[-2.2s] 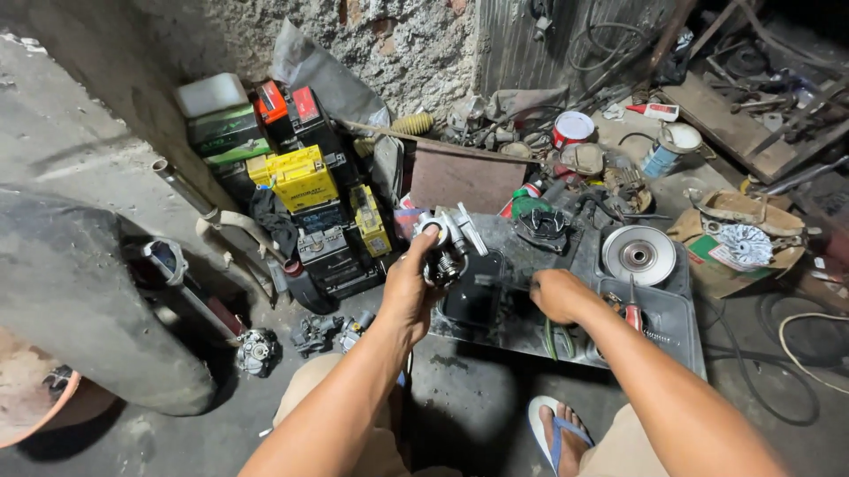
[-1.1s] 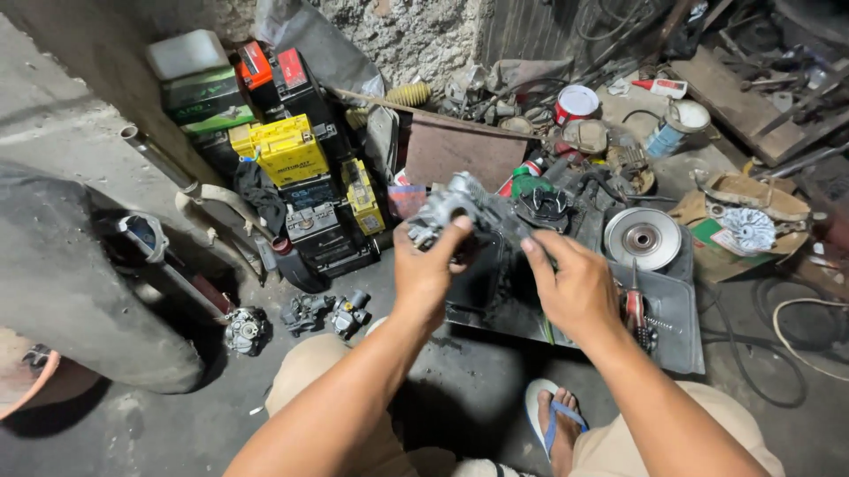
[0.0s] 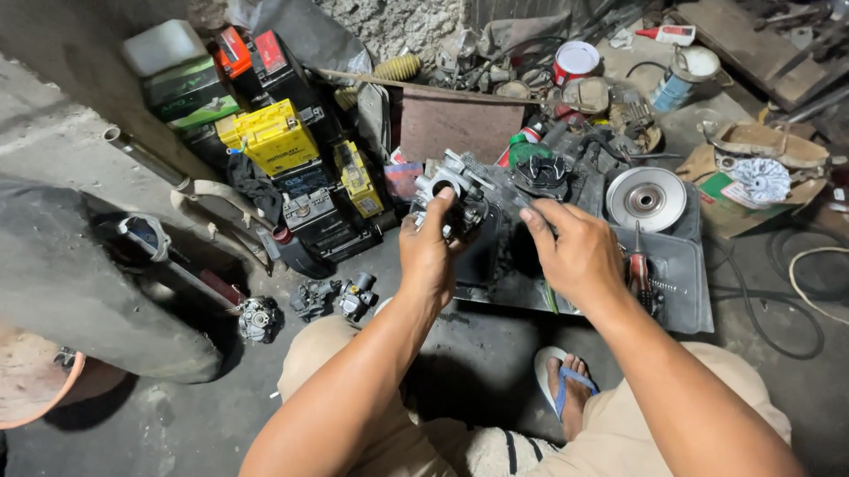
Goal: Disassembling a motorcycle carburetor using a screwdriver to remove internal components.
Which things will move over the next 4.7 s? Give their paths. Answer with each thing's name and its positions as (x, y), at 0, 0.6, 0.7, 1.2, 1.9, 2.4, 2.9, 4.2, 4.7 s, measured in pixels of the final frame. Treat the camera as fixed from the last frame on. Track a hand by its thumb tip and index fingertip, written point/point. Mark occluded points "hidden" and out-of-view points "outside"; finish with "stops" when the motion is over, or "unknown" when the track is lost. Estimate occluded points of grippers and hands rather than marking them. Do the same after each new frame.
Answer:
silver metal carburetor: (448, 196) (436, 197) (430, 194) (435, 194) (439, 191) (451, 193) (458, 195) (467, 184) (441, 188)
toothbrush with green grip: (515, 205) (526, 220) (530, 215) (525, 214) (555, 205) (531, 206) (531, 203) (540, 201) (530, 206)
left hand: (450, 186)/(437, 205) (395, 173)/(450, 192) (384, 168)/(450, 188) (395, 172)/(456, 195) (432, 190)/(427, 203) (450, 194)/(428, 201) (479, 203)/(432, 198) (465, 237)/(447, 171) (465, 224)/(404, 176)
right hand: (531, 213)/(531, 210) (528, 219)/(539, 219) (535, 217)/(548, 216) (525, 216)/(533, 218) (567, 213)/(567, 217) (545, 215)/(545, 218) (545, 215)/(547, 217) (554, 218)/(550, 213) (543, 219)/(541, 217)

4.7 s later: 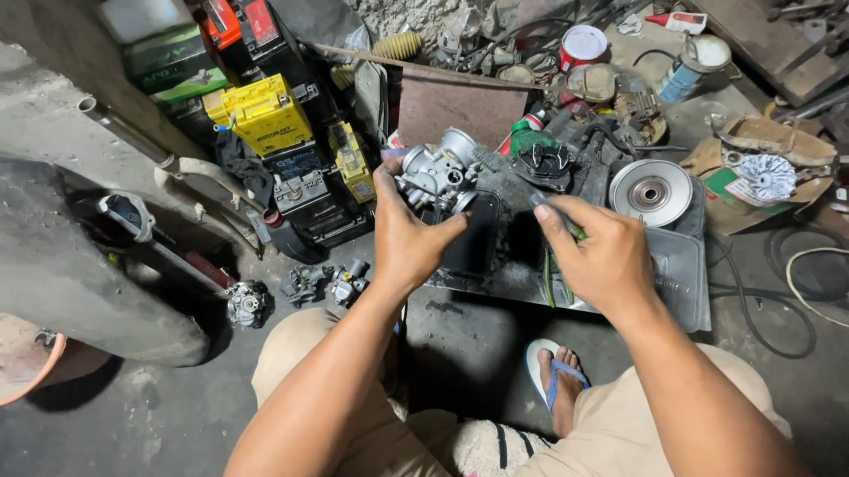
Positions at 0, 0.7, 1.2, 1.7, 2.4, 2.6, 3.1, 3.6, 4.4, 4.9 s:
silver metal carburetor: (440, 174) (457, 178) (460, 181) (464, 188) (473, 192) (491, 197) (493, 200) stops
toothbrush with green grip: (533, 196) (532, 197) (534, 194) (545, 191) (548, 187) (537, 195) (562, 186) (551, 198) (536, 196) (565, 181)
left hand: (464, 213)/(401, 160) (470, 226)/(422, 159) (471, 230)/(423, 162) (475, 235)/(432, 168) (479, 242)/(441, 164) (486, 252)/(460, 168) (487, 251)/(463, 169) (489, 256)/(469, 175) (491, 256)/(466, 176) (489, 256)/(462, 180)
right hand: (547, 210)/(545, 208) (543, 211)/(545, 215) (549, 206)/(553, 212) (563, 200)/(562, 214) (571, 199)/(571, 187) (561, 206)/(563, 191) (587, 193)/(592, 181) (574, 204)/(582, 195) (554, 206)/(563, 191) (588, 190)/(594, 179)

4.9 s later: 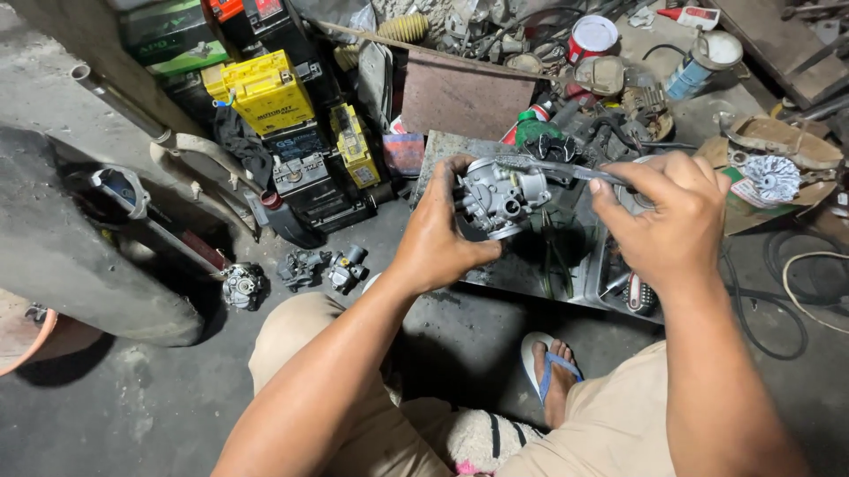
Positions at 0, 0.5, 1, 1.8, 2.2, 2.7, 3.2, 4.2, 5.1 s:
silver metal carburetor: (500, 195) (505, 195) (505, 197) (485, 189) (488, 191) (480, 180) (465, 165) (470, 159) (460, 155)
toothbrush with green grip: (576, 172) (547, 186) (565, 178) (568, 180) (568, 181) (560, 173) stops
left hand: (496, 247)/(471, 168) (498, 248)/(478, 165) (498, 249)/(476, 165) (489, 239)/(453, 159) (493, 243)/(454, 160) (493, 228)/(447, 161) (484, 213)/(430, 154) (487, 210)/(436, 151) (482, 202)/(423, 147)
right hand: (599, 183)/(606, 171) (564, 196)/(572, 184) (587, 187)/(596, 178) (585, 191)/(600, 181) (587, 191)/(600, 183) (578, 189)/(586, 176) (580, 195)/(589, 183) stops

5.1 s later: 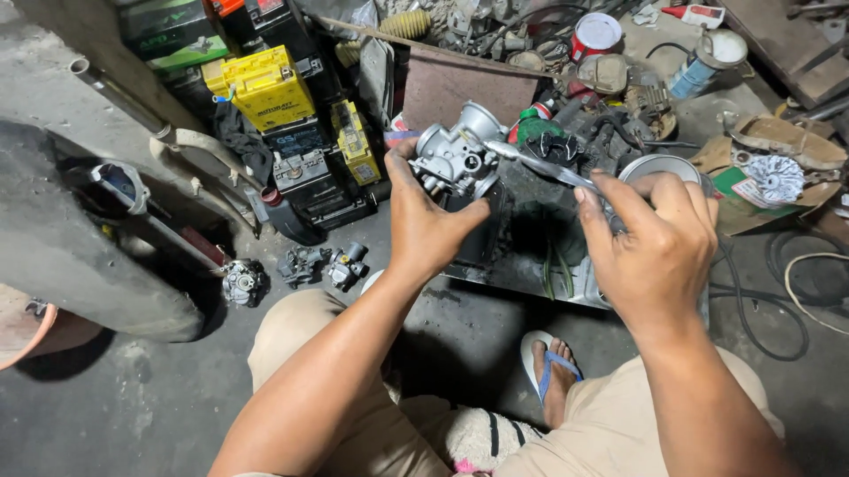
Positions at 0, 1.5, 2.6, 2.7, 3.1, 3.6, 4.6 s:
silver metal carburetor: (460, 152) (465, 159) (458, 167) (458, 166) (464, 169) (454, 165) (461, 161)
toothbrush with green grip: (561, 174) (583, 167) (543, 182) (547, 180) (541, 182) (541, 184) (554, 188)
left hand: (482, 201)/(423, 144) (472, 188)/(440, 152) (408, 157)/(492, 196) (410, 157)/(490, 196) (413, 157)/(492, 195) (400, 156)/(480, 189) (445, 156)/(466, 171)
right hand: (583, 192)/(595, 180) (603, 181)/(616, 167) (559, 195)/(566, 179) (567, 194)/(574, 178) (561, 200)/(565, 184) (561, 197)/(563, 191) (572, 201)/(580, 186)

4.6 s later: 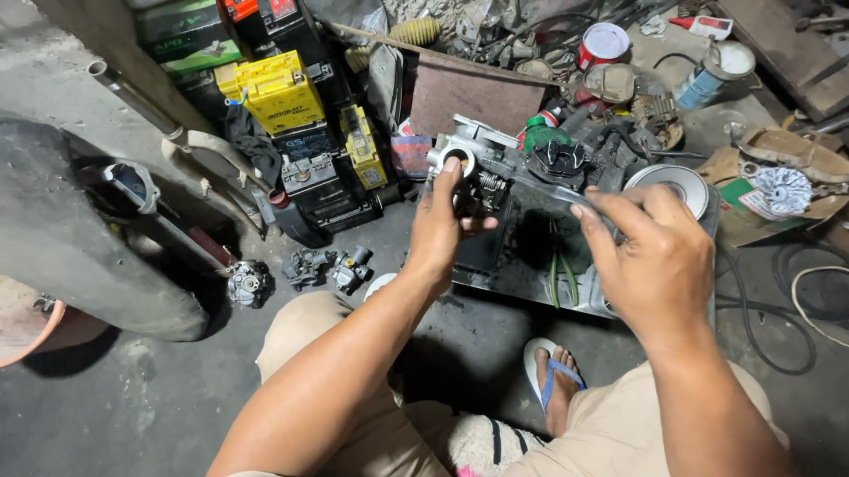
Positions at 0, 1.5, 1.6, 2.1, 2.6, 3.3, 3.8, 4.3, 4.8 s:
silver metal carburetor: (471, 166) (491, 170) (489, 170) (472, 163) (494, 179) (453, 169) (474, 179) (462, 173) (459, 169)
toothbrush with green grip: (562, 195) (576, 184) (580, 183) (585, 189) (567, 180) (597, 169) (570, 182) (585, 184) (528, 233)
left hand: (455, 160)/(475, 176) (484, 179)/(466, 180) (479, 177)/(475, 172) (460, 166)/(457, 181) (498, 186)/(471, 182) (405, 159)/(471, 173) (421, 162)/(489, 208) (413, 165)/(481, 204) (407, 159)/(486, 196)
right hand: (581, 208)/(589, 194) (593, 200)/(601, 186) (597, 199)/(605, 184) (605, 206)/(612, 198) (582, 194)/(586, 186) (614, 183)/(620, 180) (591, 188)/(594, 180) (606, 194)/(607, 184) (541, 243)/(542, 237)

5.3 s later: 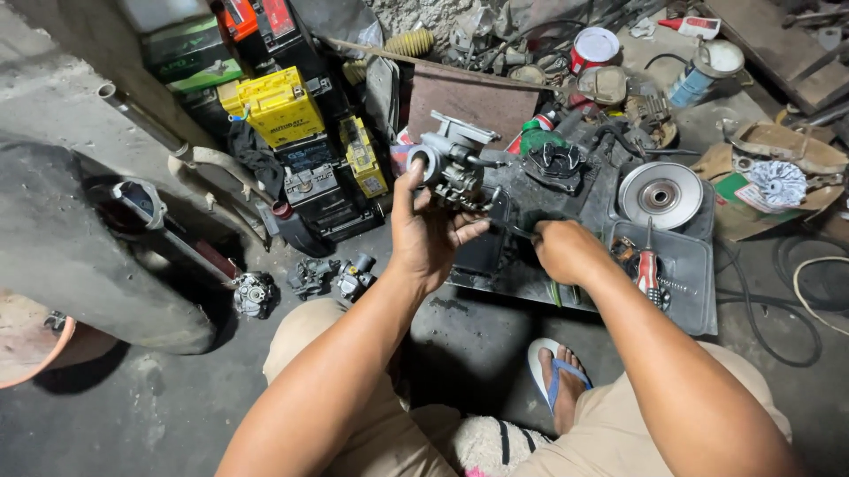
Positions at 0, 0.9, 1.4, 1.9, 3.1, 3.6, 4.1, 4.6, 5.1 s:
silver metal carburetor: (454, 163) (469, 163) (468, 167) (469, 171) (534, 189) (498, 184) (466, 168) (474, 173) (456, 170)
toothbrush with green grip: (521, 233) (596, 167) (570, 177) (551, 186) (613, 143) (572, 151) (549, 184) stops
left hand: (414, 163)/(465, 182) (479, 195)/(441, 161) (496, 204)/(437, 162) (500, 213)/(435, 151) (515, 238)/(498, 158) (502, 189)/(493, 204) (445, 152)/(468, 175) (499, 190)/(457, 187) (492, 194)/(421, 169)
right hand: (542, 244)/(540, 229) (611, 177)/(620, 179) (587, 184)/(605, 183) (564, 194)/(575, 194) (577, 183)/(574, 190) (550, 188)/(552, 178) (564, 192)/(564, 198) (557, 200)/(560, 205) (565, 197)/(567, 203)

